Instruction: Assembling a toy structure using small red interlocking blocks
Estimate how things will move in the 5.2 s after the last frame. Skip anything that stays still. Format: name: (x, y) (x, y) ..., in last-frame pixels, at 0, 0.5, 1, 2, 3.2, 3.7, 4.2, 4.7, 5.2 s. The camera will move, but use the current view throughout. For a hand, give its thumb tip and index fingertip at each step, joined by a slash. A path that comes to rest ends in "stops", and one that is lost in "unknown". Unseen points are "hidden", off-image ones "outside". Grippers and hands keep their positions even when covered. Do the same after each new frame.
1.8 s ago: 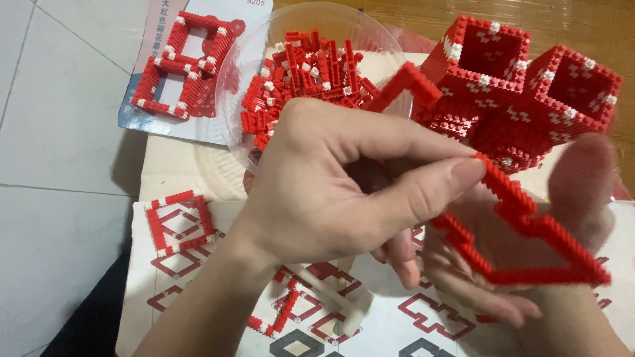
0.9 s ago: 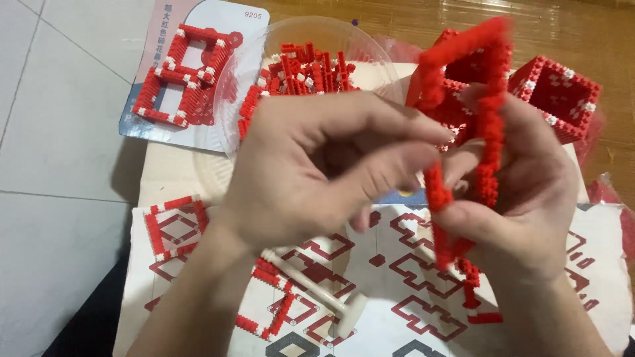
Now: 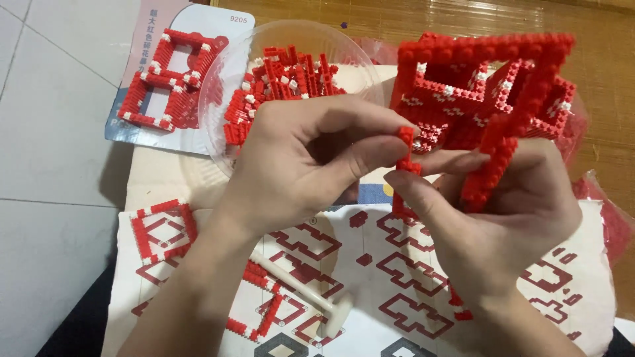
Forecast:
long red block frame: (471, 129) (463, 128) (455, 128) (417, 130) (421, 127) (386, 225) (505, 142) (501, 121) (504, 124)
small red brick: (406, 144) (401, 148) (398, 151) (379, 142) (341, 111) (305, 93) (318, 158) (424, 160) (431, 152)
left hand: (396, 152)/(405, 132) (392, 141)/(400, 139) (389, 138)/(408, 112) (362, 142)/(370, 138) (362, 110)/(364, 117) (305, 96)/(312, 94) (327, 191)/(291, 160) (418, 176)/(418, 131) (421, 170)/(424, 137)
right hand: (397, 166)/(472, 174) (395, 179)/(468, 168) (391, 187)/(459, 169) (382, 163)/(427, 160) (384, 183)/(419, 128) (404, 241)/(399, 210) (454, 222)/(518, 128) (432, 184)/(529, 131) (433, 159)/(518, 157)

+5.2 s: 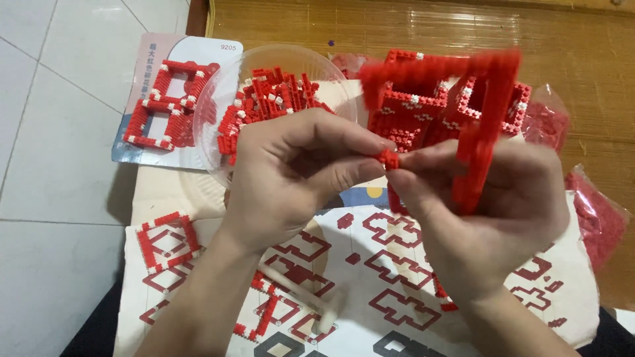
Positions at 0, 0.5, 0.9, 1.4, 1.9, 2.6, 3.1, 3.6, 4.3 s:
long red block frame: (446, 129) (408, 244) (452, 113) (462, 87) (402, 64) (356, 217) (353, 221) (386, 234) (387, 230)
small red brick: (387, 157) (372, 135) hidden hidden hidden hidden hidden hidden hidden
small cream mallet: (303, 293) (303, 293) (303, 293) (303, 293) (303, 293) (303, 293) (298, 268) (342, 231) (339, 229)
left hand: (380, 173)/(380, 144) (374, 152)/(369, 112) (267, 110)/(287, 96) (249, 162)/(297, 155) (290, 99)/(297, 76) (245, 284)/(259, 278) (283, 268)/(269, 244) (298, 264)/(327, 235) (310, 257)/(325, 234)
right hand: (397, 163)/(465, 157) (416, 213)/(444, 261) (425, 123)/(449, 136) (395, 154)/(448, 117) (350, 128)/(348, 90) (371, 225)/(352, 205) (364, 298)/(369, 216) (370, 260)/(360, 192) (368, 264)/(364, 184)

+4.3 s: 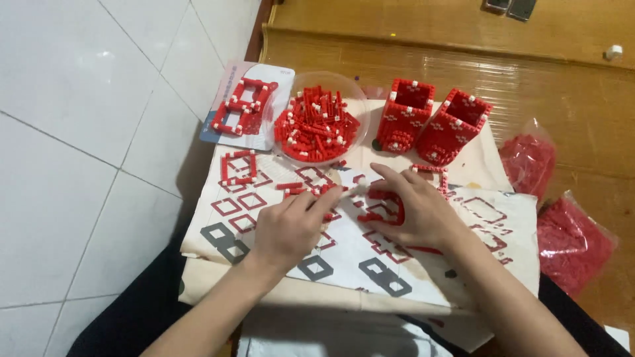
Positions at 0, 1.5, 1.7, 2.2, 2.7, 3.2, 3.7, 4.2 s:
long red block frame: (385, 203) (371, 209) (368, 205) stops
small cream mallet: (350, 191) (324, 249) stops
red and white square block frame: (238, 168) (238, 168) (238, 168) (238, 168) (238, 168) (243, 179) (241, 186) (244, 186)
red and white square block frame: (282, 237) (282, 237) (282, 237) (282, 237) (282, 237) (282, 237) (267, 214) hidden
left hand: (329, 204)/(341, 191) (276, 172)/(286, 168) (297, 228)/(302, 195) (285, 236)/(300, 180) (248, 231)/(248, 155) (242, 202)/(234, 140) (238, 205)/(239, 157) (335, 226)/(341, 174)
right hand: (369, 226)/(370, 163) (340, 178)/(332, 173) (351, 183)/(339, 178) (325, 134)/(318, 114) (438, 203)/(446, 190) (305, 252)/(305, 207) (256, 249)/(262, 190) (416, 256)/(466, 198)

